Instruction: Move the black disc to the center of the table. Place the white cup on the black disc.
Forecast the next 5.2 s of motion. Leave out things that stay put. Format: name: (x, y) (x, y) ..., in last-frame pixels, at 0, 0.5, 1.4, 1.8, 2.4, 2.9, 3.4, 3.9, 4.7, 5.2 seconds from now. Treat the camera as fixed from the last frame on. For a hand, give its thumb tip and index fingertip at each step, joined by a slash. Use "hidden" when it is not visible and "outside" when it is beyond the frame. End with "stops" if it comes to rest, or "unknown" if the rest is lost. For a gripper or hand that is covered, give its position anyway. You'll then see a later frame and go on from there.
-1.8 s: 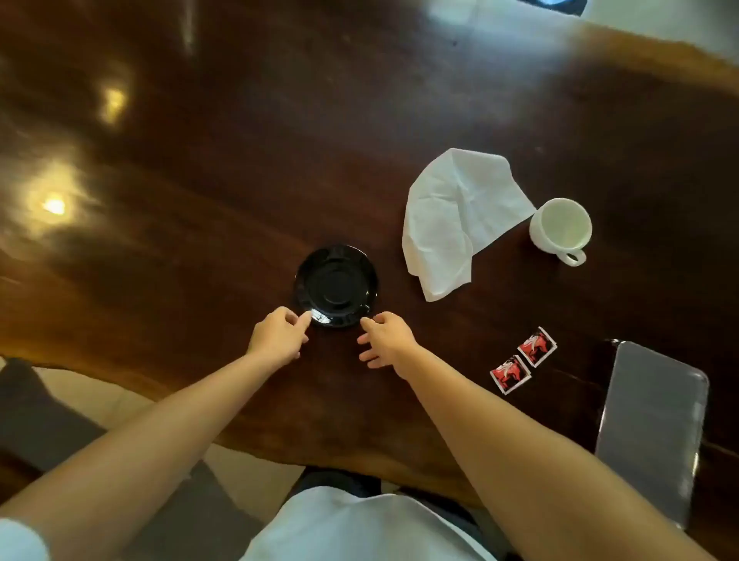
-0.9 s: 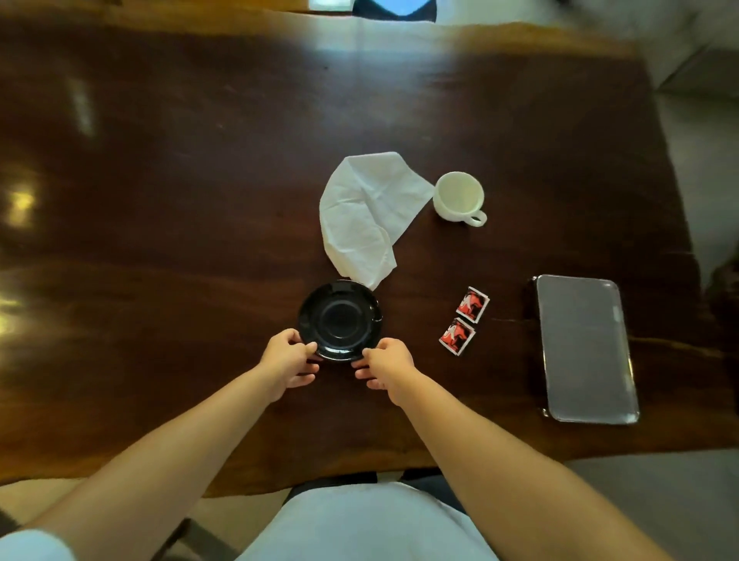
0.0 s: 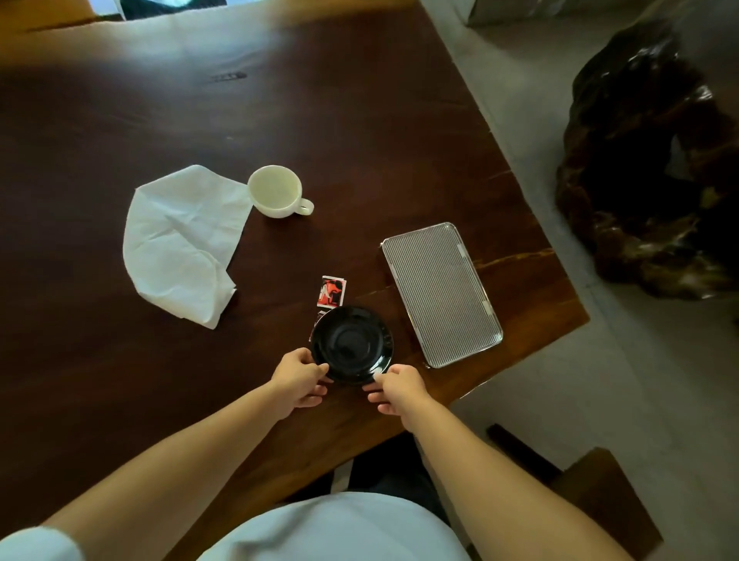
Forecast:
black saucer: (351, 344) (375, 335) (346, 314) (363, 318) (368, 315) (339, 320) (364, 318) (369, 315) (365, 302) (365, 302)
red and black sachet: (331, 293) (331, 293) (323, 280) stops
red and black sachet: (329, 327) (329, 327) (322, 329) (318, 331) (323, 330) (294, 333) (304, 337) stops
left hand: (324, 364)/(320, 367) (349, 357)/(346, 359) (330, 346)/(327, 348) (353, 350)/(350, 350) (365, 351)/(360, 352) (331, 355)/(328, 356) (358, 353)/(352, 355) (357, 352)/(355, 368) (284, 230)/(269, 223) (288, 217)/(259, 202)
right hand: (379, 373)/(373, 374) (400, 366)/(395, 368) (380, 335)/(380, 332) (399, 335)/(401, 334) (407, 336)/(407, 331) (375, 343)/(377, 340) (402, 341)/(403, 336) (409, 333)/(405, 333) (324, 203)/(320, 200) (290, 208)/(283, 171)

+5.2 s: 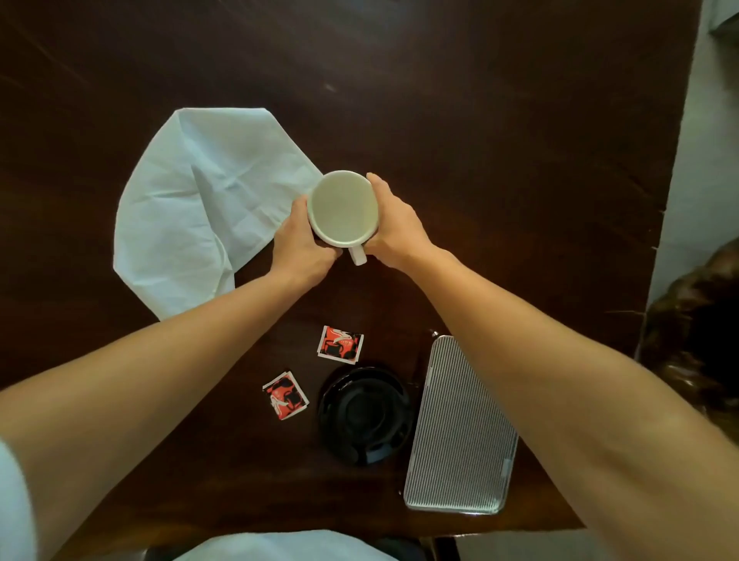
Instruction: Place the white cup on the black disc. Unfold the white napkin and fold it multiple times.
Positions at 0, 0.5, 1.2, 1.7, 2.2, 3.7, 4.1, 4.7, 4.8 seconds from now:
white cup: (343, 211) (329, 309) (328, 506) (371, 467) (366, 434) (383, 420) stops
white cloth napkin: (204, 201) (204, 201) (204, 201) (204, 201) (204, 201) (204, 201) (204, 201) (198, 205) (187, 210)
left hand: (342, 249)/(319, 209) (337, 348)/(310, 283) (330, 544)/(326, 473) (369, 506)/(360, 446) (357, 464)/(353, 410) (198, 452)/(195, 444) (175, 365)/(166, 364) (159, 314)/(160, 307) (140, 328)/(142, 316)
right hand: (351, 239)/(370, 180) (322, 335)/(354, 291) (311, 510)/(358, 471) (359, 473)/(392, 440) (358, 449)/(390, 413) (291, 420)/(285, 410) (221, 348)/(223, 336) (180, 312)/(193, 313) (154, 318)/(169, 320)

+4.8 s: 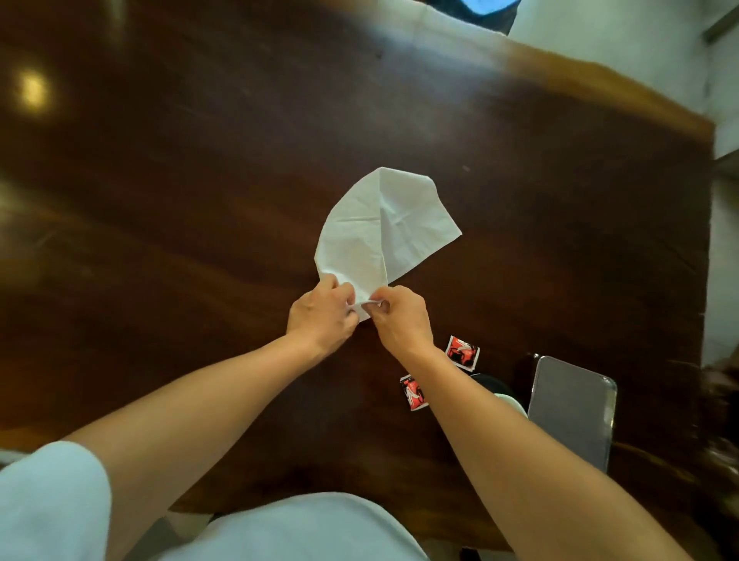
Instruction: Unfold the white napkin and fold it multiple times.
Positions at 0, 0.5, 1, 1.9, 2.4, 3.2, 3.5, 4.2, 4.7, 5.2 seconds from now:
white cloth napkin: (379, 232) (394, 279) (389, 253) (377, 106) (369, 172) (354, 334) (342, 324) (335, 310) (332, 305) (332, 302)
left hand: (354, 304)/(350, 298) (354, 255)/(359, 246) (344, 162)/(348, 145) outside (148, 201)/(186, 172) (240, 322)/(247, 321) (227, 292)/(235, 309) (218, 267)/(222, 294) (215, 262)/(221, 292) (207, 256)/(213, 263)
right hand: (366, 298)/(368, 303) (446, 255)/(446, 257) (544, 240)/(528, 250) outside (570, 227)/(552, 233) (470, 295)/(466, 298) (437, 265)/(437, 266) (425, 237)/(426, 255) (427, 230)/(425, 244) (421, 237)/(432, 242)

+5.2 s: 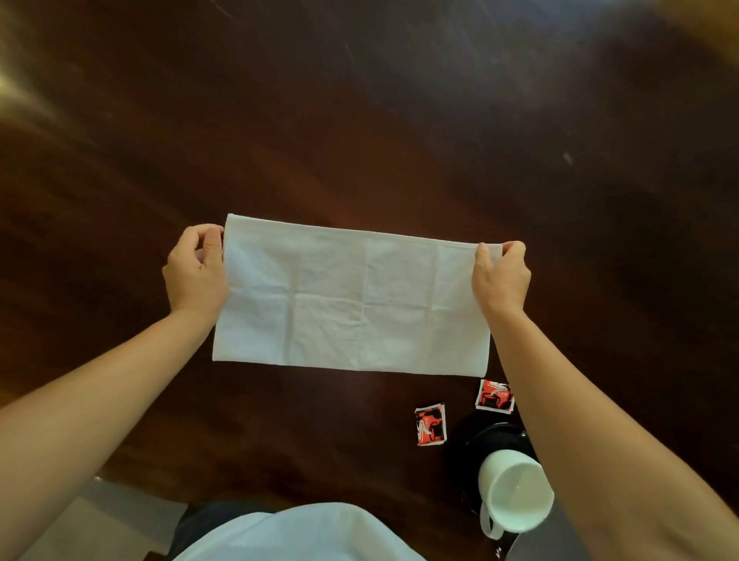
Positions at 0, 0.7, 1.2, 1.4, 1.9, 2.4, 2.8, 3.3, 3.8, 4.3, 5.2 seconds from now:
white cloth napkin: (356, 298) (361, 299) (358, 296) (356, 298) (366, 307) (342, 312) (306, 288) (305, 296) (301, 301) (300, 301) (296, 305)
left hand: (211, 226)/(219, 230) (308, 332)/(308, 287) (267, 334)/(257, 281) (250, 339)/(212, 294) (243, 332)/(223, 326) (246, 344)/(231, 334) (242, 339)/(244, 331) (244, 316)/(228, 323) (229, 353)/(223, 334) (225, 245)/(221, 232) (265, 256)/(260, 227)
right hand: (486, 245)/(497, 251) (304, 324)/(317, 283) (438, 331)/(469, 299) (436, 333)/(490, 312) (479, 349)/(484, 342) (448, 306)/(433, 316) (239, 319)/(247, 317) (330, 371)/(331, 352) (354, 374)/(357, 350) (353, 278)/(364, 240) (339, 262)/(328, 233)

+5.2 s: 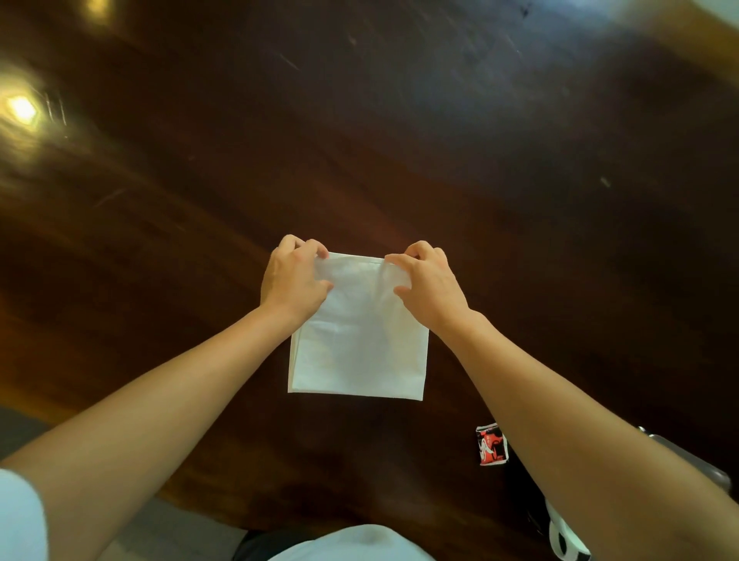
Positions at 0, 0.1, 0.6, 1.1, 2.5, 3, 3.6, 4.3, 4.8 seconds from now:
white cloth napkin: (359, 326) (360, 327) (361, 328) (366, 325) (370, 333) (361, 339) (414, 323) stops
left hand: (329, 280)/(323, 252) (327, 281)/(326, 260) (313, 252)/(307, 254) (316, 252)/(310, 258) (397, 285)/(441, 265) (390, 261)/(406, 257) (364, 256)/(367, 253) (358, 343)/(369, 310) (383, 327)/(390, 280)
right hand: (399, 284)/(387, 256) (397, 284)/(383, 256) (394, 266)/(394, 266) (426, 267)/(439, 255) (381, 414)/(427, 384) (417, 367)/(437, 345) (493, 309)/(493, 312) (465, 359)/(459, 349) (381, 327)/(404, 289)

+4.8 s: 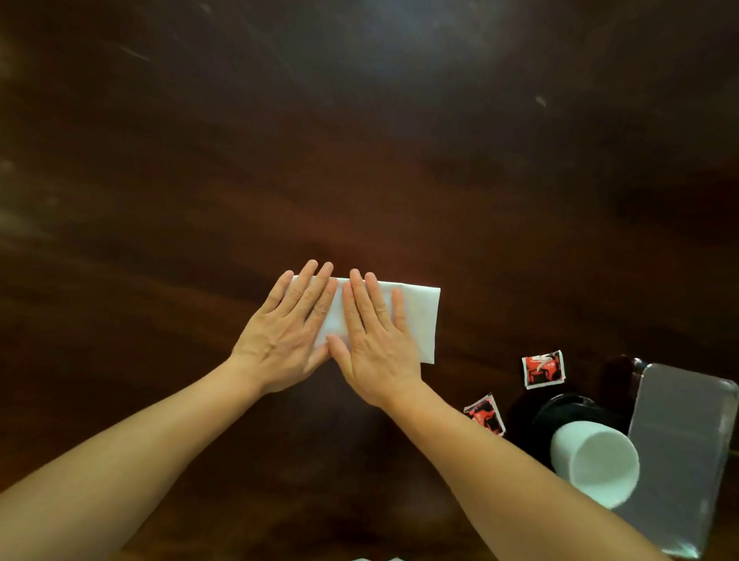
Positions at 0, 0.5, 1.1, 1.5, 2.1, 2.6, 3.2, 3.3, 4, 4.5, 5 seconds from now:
white cloth napkin: (364, 317) (363, 317) (356, 335) (338, 372) outside outside outside outside hidden outside outside
left hand: (333, 332)/(329, 277) (329, 334)/(318, 277) (291, 282)/(303, 303) (271, 301)/(298, 313) unknown
right hand: (331, 333)/(348, 283) (401, 314)/(410, 269) (412, 292)/(413, 301) (387, 390)/(387, 366) (588, 555)/(546, 524) outside unknown

